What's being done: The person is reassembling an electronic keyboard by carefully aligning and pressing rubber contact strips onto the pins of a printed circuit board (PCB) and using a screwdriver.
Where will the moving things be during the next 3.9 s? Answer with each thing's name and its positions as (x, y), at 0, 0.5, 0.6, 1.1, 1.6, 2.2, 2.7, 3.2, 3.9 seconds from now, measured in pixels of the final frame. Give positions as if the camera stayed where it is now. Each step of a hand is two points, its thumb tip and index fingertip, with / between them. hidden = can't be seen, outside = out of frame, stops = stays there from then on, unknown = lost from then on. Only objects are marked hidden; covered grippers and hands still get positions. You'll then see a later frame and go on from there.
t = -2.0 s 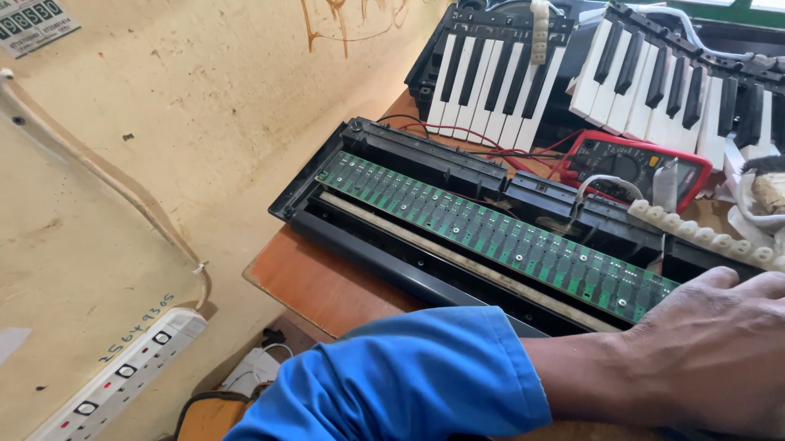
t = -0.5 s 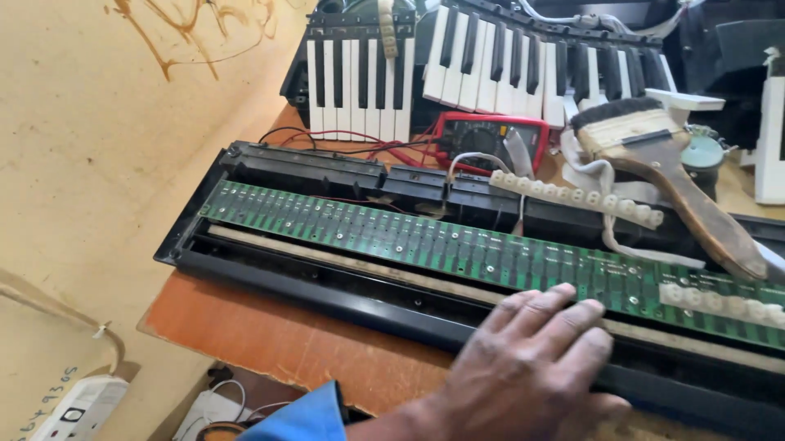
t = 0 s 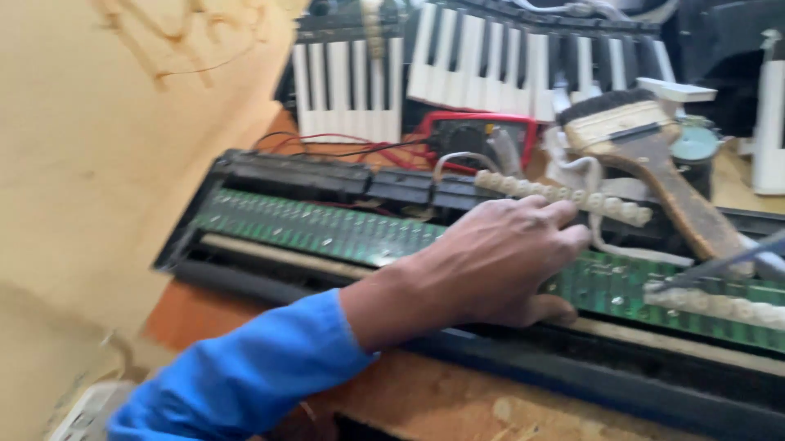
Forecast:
stars-and-stripes screwdriver: hidden hidden (634, 114) (479, 178) (438, 172) (433, 176) (429, 169) stops
white rubber contact strip: (564, 196) (564, 196) (564, 196) (564, 196) (576, 183) (601, 154) (554, 290) (568, 234) (582, 239)
left hand: (573, 319)/(570, 252) (599, 224)/(525, 210) (556, 177)/(525, 149) (442, 162)/(463, 165) (406, 182)/(411, 163) (388, 176)/(403, 154) (551, 322)/(562, 260) (537, 243)/(565, 227) (527, 233)/(537, 228)

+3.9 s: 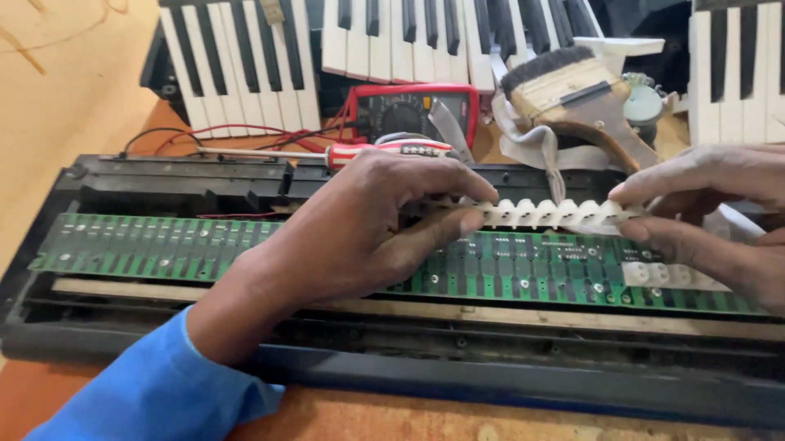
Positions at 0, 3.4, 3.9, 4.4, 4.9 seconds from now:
white rubber contact strip: (535, 214) (515, 244) (512, 234) stops
left hand: (483, 219)/(492, 211) (452, 258)/(444, 222) (447, 253)/(440, 217) (446, 252)/(441, 212) (445, 248)/(441, 207)

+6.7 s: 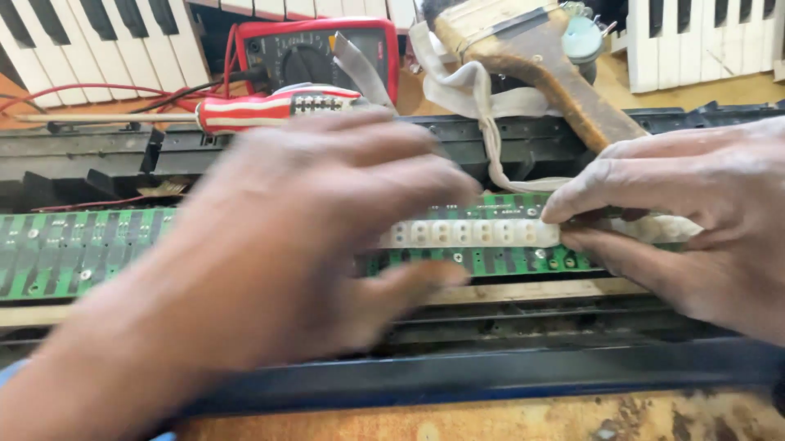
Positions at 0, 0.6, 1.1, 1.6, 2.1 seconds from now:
white rubber contact strip: (448, 233) (542, 224) (561, 235) (566, 222) (564, 227)
left hand: (458, 283)/(463, 210) (544, 206)/(536, 196) (551, 229)/(518, 220) (554, 216)/(521, 223) (555, 220)/(517, 219)
right hand: (547, 243)/(542, 223) (545, 234)/(538, 211) (571, 234)/(552, 199) (577, 225)/(564, 188) (578, 227)/(561, 193)

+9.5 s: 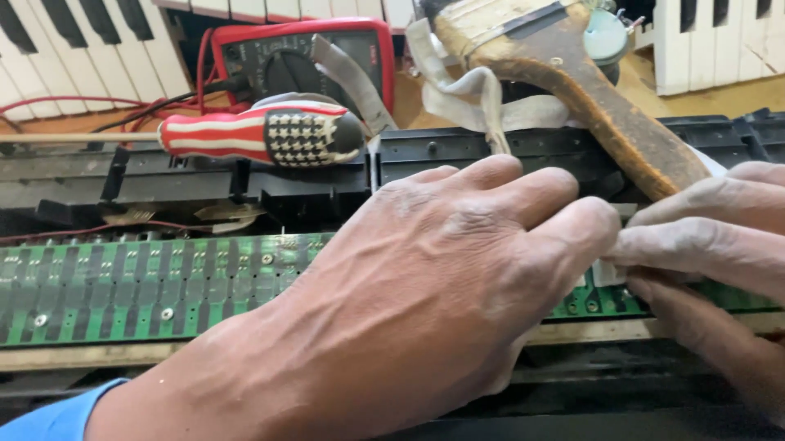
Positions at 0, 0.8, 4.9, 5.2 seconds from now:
white rubber contact strip: (601, 272) (538, 382) (490, 393) (488, 393)
left hand: (514, 296)/(574, 256) (533, 277)/(561, 253) (559, 275)/(557, 252) (574, 285)/(557, 254)
right hand: (624, 286)/(600, 253) (671, 280)/(653, 246) unknown

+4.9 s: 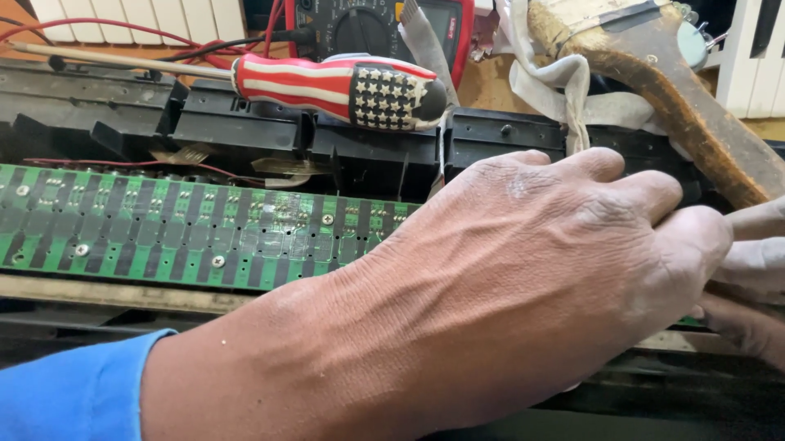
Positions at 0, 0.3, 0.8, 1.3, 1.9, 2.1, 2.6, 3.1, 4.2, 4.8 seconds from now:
white rubber contact strip: (572, 387) (571, 387) (568, 386) (563, 385) (557, 381) (552, 380) stops
left hand: (668, 278)/(664, 255) (691, 289)/(663, 257) (661, 277)/(661, 255) (646, 282)/(665, 255) (623, 283)/(660, 263) (565, 316)/(676, 252) (577, 305)/(658, 270) (559, 329)/(659, 268) (600, 289)/(663, 261) (603, 297)/(665, 266)

